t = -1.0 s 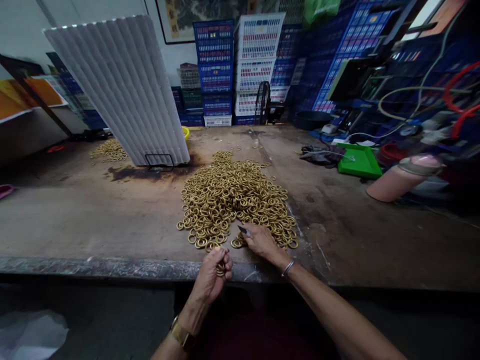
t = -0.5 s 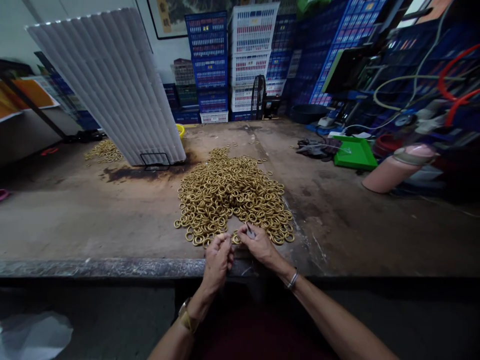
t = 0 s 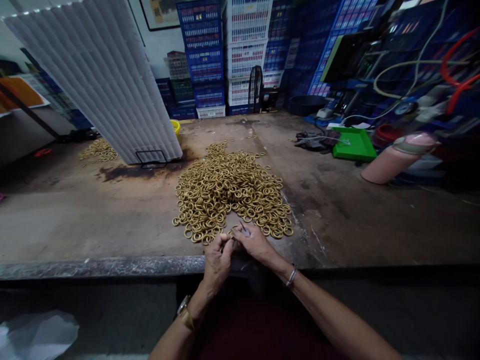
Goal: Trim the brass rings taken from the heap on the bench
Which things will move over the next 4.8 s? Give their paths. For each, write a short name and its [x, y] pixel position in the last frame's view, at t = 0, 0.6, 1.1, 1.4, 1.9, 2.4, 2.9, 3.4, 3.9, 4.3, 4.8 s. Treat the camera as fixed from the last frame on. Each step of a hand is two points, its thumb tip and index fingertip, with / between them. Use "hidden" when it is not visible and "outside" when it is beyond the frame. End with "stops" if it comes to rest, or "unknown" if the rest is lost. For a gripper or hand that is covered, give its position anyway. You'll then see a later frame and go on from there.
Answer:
small trimming snips: [245, 230] [248, 229] [238, 237] [240, 220] [232, 215] [238, 217] [244, 231] [246, 227] [237, 243] [233, 244] [235, 227]
handful of brass rings: hidden hidden hidden [221, 262] [218, 255] hidden hidden hidden hidden hidden [210, 255]
brass ring: hidden hidden hidden hidden hidden [229, 222] [229, 237] [230, 235] [230, 239] [227, 241] hidden
left hand: [233, 241]/[234, 241] [230, 239]/[231, 246] [229, 242]/[230, 252] [221, 242]/[224, 251] [218, 242]/[222, 244] [222, 236]/[223, 240] [231, 242]/[233, 244] [228, 238]/[231, 244] [230, 239]/[229, 248] [225, 242]/[225, 253] [210, 239]/[214, 239]
right hand: [235, 233]/[236, 238] [238, 232]/[238, 238] [244, 241]/[237, 237] [239, 223]/[239, 220] [233, 219]/[234, 215] [231, 222]/[232, 223] [232, 232]/[233, 234] [235, 230]/[236, 236] [239, 245]/[235, 247] [239, 243]/[235, 241] [233, 231]/[233, 225]

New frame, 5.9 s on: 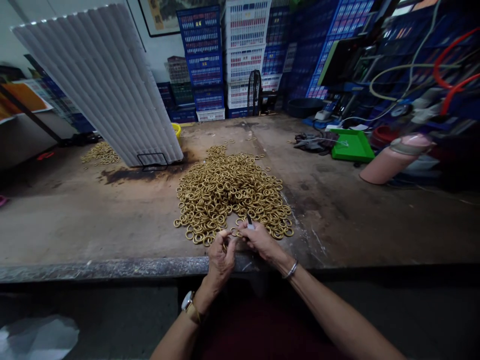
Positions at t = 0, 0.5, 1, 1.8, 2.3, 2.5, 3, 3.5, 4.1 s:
small trimming snips: [250, 223] [246, 227] [246, 228] [238, 237] [235, 228] [235, 230] [247, 224] [247, 229] [254, 238]
handful of brass rings: hidden hidden hidden hidden [216, 259] [217, 256] [222, 250] hidden hidden
brass ring: hidden hidden hidden hidden hidden hidden [234, 237] [240, 244] [243, 250]
left hand: [236, 241]/[233, 232] [235, 237]/[237, 241] [232, 238]/[234, 246] [230, 241]/[230, 250] [218, 242]/[220, 243] [219, 244]/[221, 241] [233, 241]/[231, 233] [242, 246]/[241, 242] [244, 249]/[245, 260]
right hand: [239, 231]/[241, 230] [234, 232]/[238, 236] [234, 231]/[236, 237] [243, 241]/[237, 237] [234, 232]/[234, 226] [237, 232]/[235, 228] [238, 234]/[240, 233] [237, 238]/[240, 241] [245, 244]/[247, 250]

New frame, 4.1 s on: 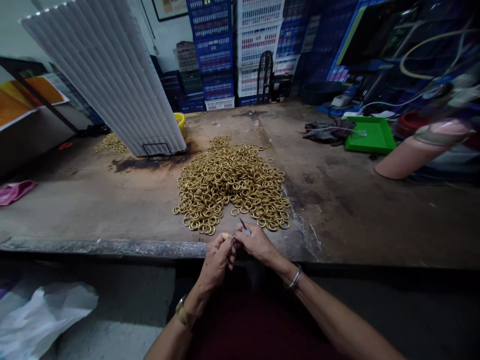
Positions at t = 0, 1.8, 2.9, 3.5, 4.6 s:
small trimming snips: [245, 228] [233, 213] [251, 239] [250, 248] [285, 222]
left hand: [233, 237]/[234, 248] [229, 259]/[225, 258] [236, 248]/[238, 256] [236, 247]/[237, 253] [240, 248]/[242, 244]
right hand: [235, 233]/[238, 239] [235, 215]/[237, 209] [239, 242]/[242, 248] [243, 246]/[243, 254] [283, 223]/[285, 219]

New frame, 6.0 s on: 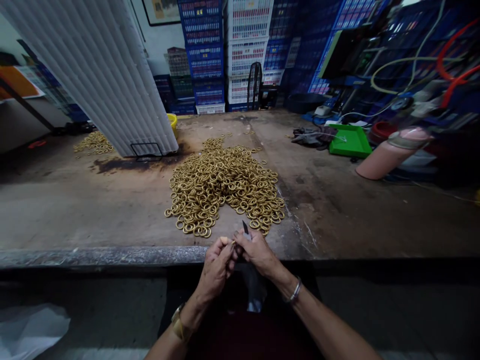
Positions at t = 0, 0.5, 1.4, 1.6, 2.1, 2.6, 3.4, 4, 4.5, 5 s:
small trimming snips: [247, 232] [239, 247] [266, 232] [253, 228] [248, 216] [248, 222] [243, 229] [240, 230] [244, 234] [234, 245]
brass ring: hidden hidden hidden hidden [239, 218] [233, 229] [229, 238] [227, 239] stops
left hand: [232, 243]/[233, 251] [229, 242]/[229, 248] [222, 244]/[226, 244] [221, 243]/[223, 251] [220, 233]/[221, 237] [229, 229]/[228, 230] [225, 235]/[225, 234] [226, 238]/[224, 240] stops
right hand: [234, 233]/[237, 242] [240, 252]/[235, 252] [262, 232]/[265, 228] [251, 231]/[253, 225] [240, 216]/[239, 222] [234, 225]/[239, 232] [230, 231]/[232, 236] [229, 235]/[233, 240] [236, 234]/[236, 241] [238, 248]/[229, 246]

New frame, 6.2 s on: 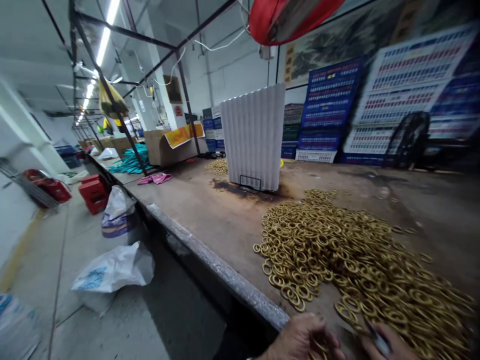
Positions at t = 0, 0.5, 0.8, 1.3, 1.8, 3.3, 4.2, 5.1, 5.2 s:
small trimming snips: hidden hidden hidden [405, 359] [386, 343] [383, 349] [383, 353] outside outside
handful of brass rings: [320, 346] hidden hidden hidden hidden outside outside outside outside
brass ring: hidden hidden hidden [346, 334] [356, 340] [358, 340] [348, 344] [340, 340] [340, 340]

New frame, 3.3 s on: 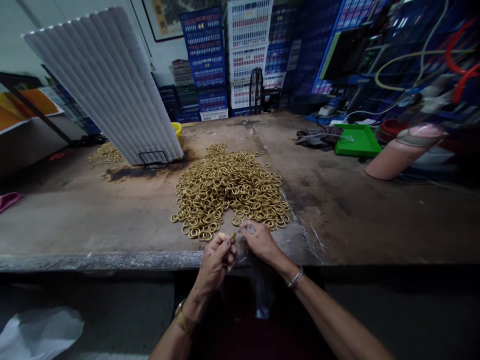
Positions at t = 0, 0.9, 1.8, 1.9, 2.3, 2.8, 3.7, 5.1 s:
small trimming snips: [250, 229] [246, 233] [238, 249] [238, 249] [244, 231] [236, 222] [246, 225] [240, 221]
handful of brass rings: [226, 263] [224, 264] [223, 267] [223, 267] [225, 273] [223, 264] hidden [223, 262]
brass ring: [233, 237] [231, 243] [230, 243] [230, 243] [234, 248] hidden hidden hidden
right hand: [243, 228]/[241, 233] [235, 234]/[234, 236] [245, 252]/[238, 253] [244, 252]/[238, 253] [251, 236]/[243, 232] [239, 226]/[236, 221] [236, 227]/[238, 233] [239, 225]/[243, 220]

